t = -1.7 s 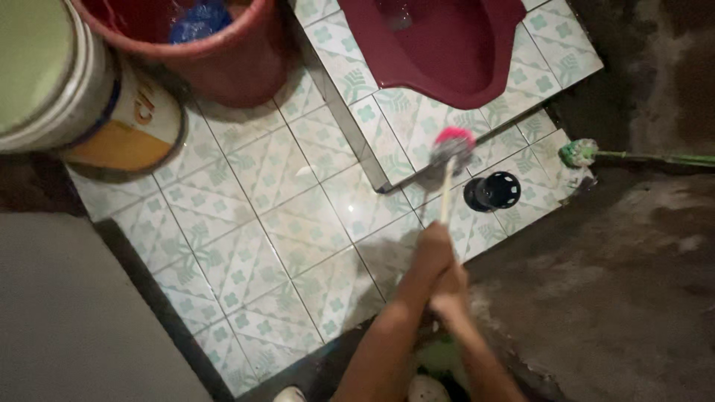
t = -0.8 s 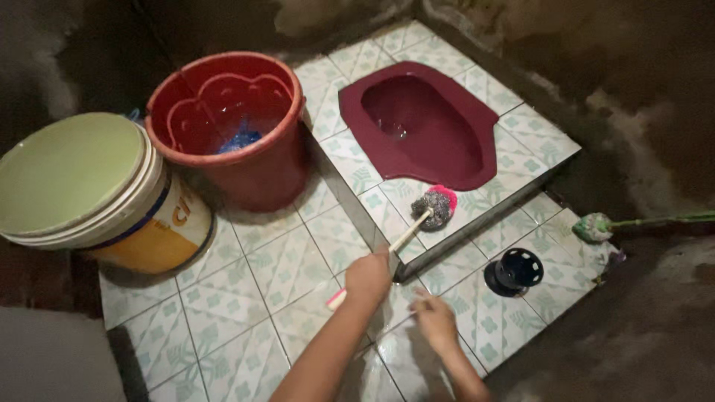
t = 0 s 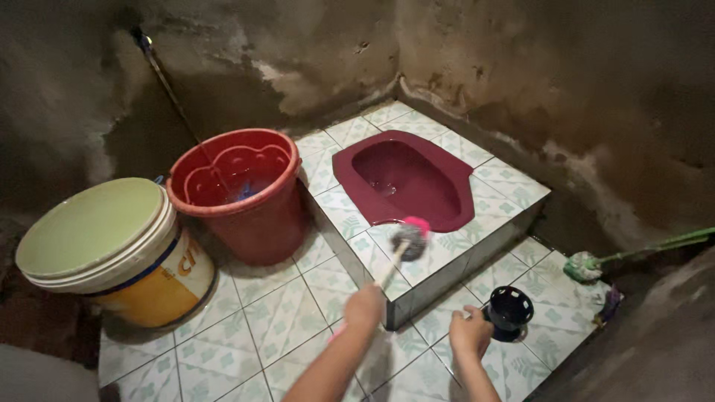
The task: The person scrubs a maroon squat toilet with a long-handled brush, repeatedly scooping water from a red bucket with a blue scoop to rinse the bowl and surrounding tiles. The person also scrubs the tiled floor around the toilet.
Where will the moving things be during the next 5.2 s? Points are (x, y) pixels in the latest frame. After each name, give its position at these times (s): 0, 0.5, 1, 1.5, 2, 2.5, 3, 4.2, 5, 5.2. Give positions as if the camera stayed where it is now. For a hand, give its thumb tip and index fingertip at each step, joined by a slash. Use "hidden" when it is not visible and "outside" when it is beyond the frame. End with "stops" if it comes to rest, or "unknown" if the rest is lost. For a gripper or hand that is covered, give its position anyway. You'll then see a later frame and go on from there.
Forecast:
toilet brush with pink and grey bristles: (394, 262) (362, 272) (416, 280) (408, 276) (378, 300) (404, 313) (415, 306) (391, 338) (396, 332) (384, 349)
left hand: (374, 289)/(373, 299) (352, 314)/(348, 318) (391, 302)/(391, 312) (388, 310)/(388, 315) (349, 339)/(347, 347) (374, 350)/(374, 342) (368, 321)/(368, 317) (367, 372)/(369, 368) (375, 364)/(377, 361) (362, 365)/(364, 366)
right hand: (457, 315)/(465, 311) (461, 310)/(469, 305) (461, 304)/(470, 300) (454, 301)/(471, 292) (460, 301)/(474, 292) (467, 290)/(477, 283) (423, 281)/(438, 259) (463, 283)/(473, 270) (518, 288)/(528, 274) (513, 287)/(523, 272)

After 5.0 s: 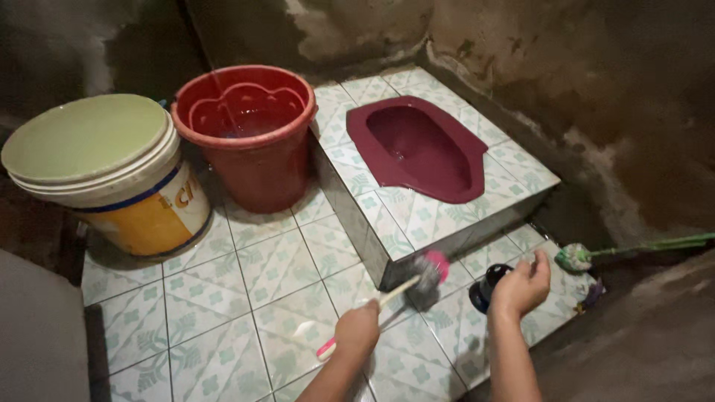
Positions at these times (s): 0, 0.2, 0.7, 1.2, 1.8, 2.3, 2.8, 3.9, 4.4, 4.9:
toilet brush with pink and grey bristles: (394, 294) (380, 308) (350, 305) (380, 294) (369, 274) (382, 291) (395, 309) (360, 254) (359, 271) (367, 258)
left hand: (370, 320)/(372, 318) (357, 320)/(358, 321) (327, 334)/(326, 333) (357, 317)/(357, 316) (362, 309)/(361, 318) (393, 316)/(394, 319) (415, 337)/(417, 340) (376, 280)/(377, 285) (378, 286)/(377, 288) (380, 296)/(383, 296)
right hand: (526, 265)/(537, 254) (521, 264)/(533, 251) (477, 262)/(484, 248) (455, 253)/(463, 242) (444, 248)/(469, 233) (413, 259)/(432, 237) (404, 261)/(419, 239) (392, 252)/(408, 231) (388, 253)/(402, 231) (396, 250)/(410, 230)

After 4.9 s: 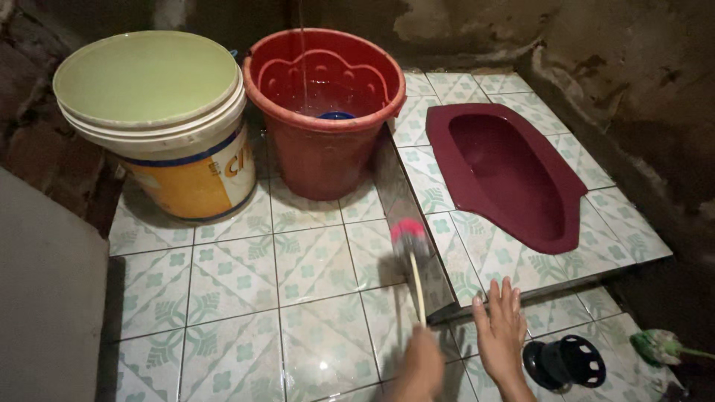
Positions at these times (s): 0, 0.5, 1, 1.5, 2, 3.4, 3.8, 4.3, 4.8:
toilet brush with pink and grey bristles: (417, 284) (406, 241) (385, 211) (387, 220) (375, 239) (288, 253) (348, 261) (353, 262) (357, 260)
left hand: (424, 332)/(424, 332) (417, 278)/(420, 282) (401, 242)/(402, 246) (392, 252)/(392, 252) (389, 253)/(388, 254) (278, 291)/(279, 302) (330, 297)/(329, 292) (336, 300)/(335, 296) (336, 290)/(335, 293)
right hand: (476, 302)/(495, 280) (478, 300)/(499, 279) (464, 308)/(482, 281) (480, 326)/(496, 301) (481, 330)/(496, 302) (452, 313)/(471, 283) (395, 317)/(408, 288) (402, 312)/(414, 288) (405, 312)/(418, 288)

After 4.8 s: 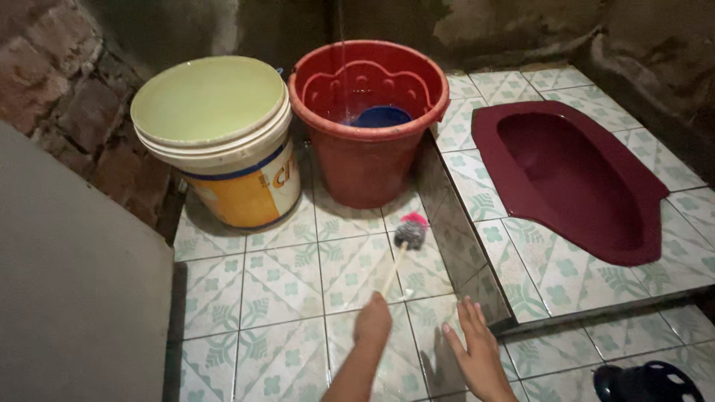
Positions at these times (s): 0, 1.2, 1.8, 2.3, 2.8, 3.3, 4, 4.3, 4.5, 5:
toilet brush with pink and grey bristles: (394, 268) (403, 272) (427, 356) (419, 343) (413, 323) (375, 308) (249, 361) (384, 382) (266, 378) (378, 394)
left hand: (374, 300)/(373, 302) (388, 309)/(389, 314) (390, 370)/(386, 372) (394, 385)/(392, 385) (383, 352)/(380, 353) (351, 351)/(348, 348) (271, 401)/outside outside outside outside
right hand: (446, 327)/(460, 301) (462, 340)/(478, 312) (493, 347)/(507, 322) (481, 352)/(495, 324) (471, 358)/(488, 327) (469, 361)/(483, 333) (430, 357)/(440, 326) (427, 351)/(438, 323) (435, 355)/(447, 326) (467, 360)/(479, 339)

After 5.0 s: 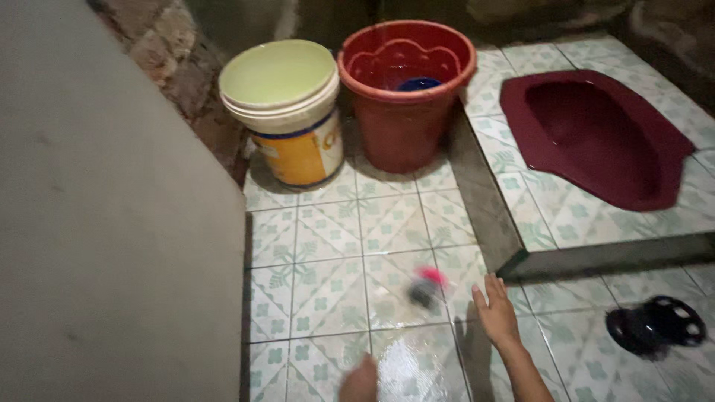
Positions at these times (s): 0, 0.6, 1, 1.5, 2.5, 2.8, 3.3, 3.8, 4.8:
toilet brush with pink and grey bristles: (400, 320) (365, 299) (443, 331) (483, 355) (486, 323) (546, 306) (535, 296) (500, 312) (566, 298)
left hand: (376, 361)/(370, 359) (350, 353)/(344, 353) (404, 365)/(398, 356) (416, 369)/(412, 377) (444, 346)/(435, 340) (505, 343)/(498, 346) (487, 331)/(487, 332) (472, 337)/(469, 342) (530, 324)/(526, 330)
right hand: (476, 289)/(489, 276) (514, 317)/(535, 305) (507, 328)/(531, 316) (543, 335)/(571, 324) (529, 340)/(547, 335) (498, 321)/(517, 327) (491, 319)/(506, 310) (471, 330)/(490, 313) (530, 314)/(552, 306)

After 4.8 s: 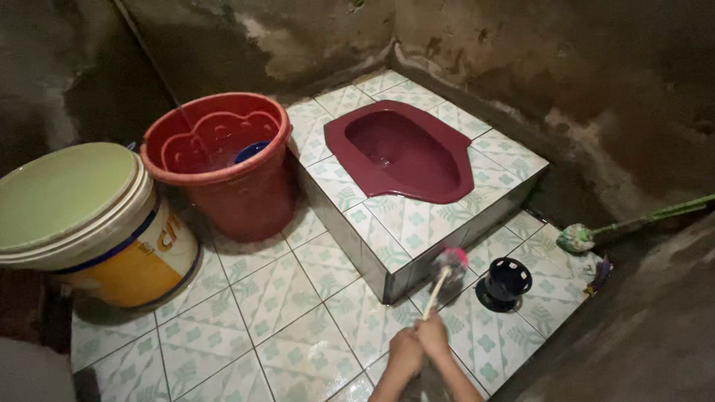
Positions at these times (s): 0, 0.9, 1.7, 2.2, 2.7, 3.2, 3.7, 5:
toilet brush with pink and grey bristles: (437, 290) (464, 254) (447, 281) (410, 308) (388, 326) (375, 331) (358, 325) (325, 247)
left hand: (421, 327)/(420, 334) (441, 293)/(438, 300) (432, 303)/(430, 309) (388, 339)/(389, 346) (368, 364)/(369, 371) (359, 374)/(360, 380) (358, 362)/(373, 366) (339, 294)/(339, 303)
right hand: (418, 317)/(431, 301) (442, 279)/(448, 274) (431, 292)/(432, 290) (390, 326)/(392, 315) (368, 354)/(373, 341) (356, 361)/(365, 339) (356, 352)/(354, 353) (374, 313)/(363, 318)

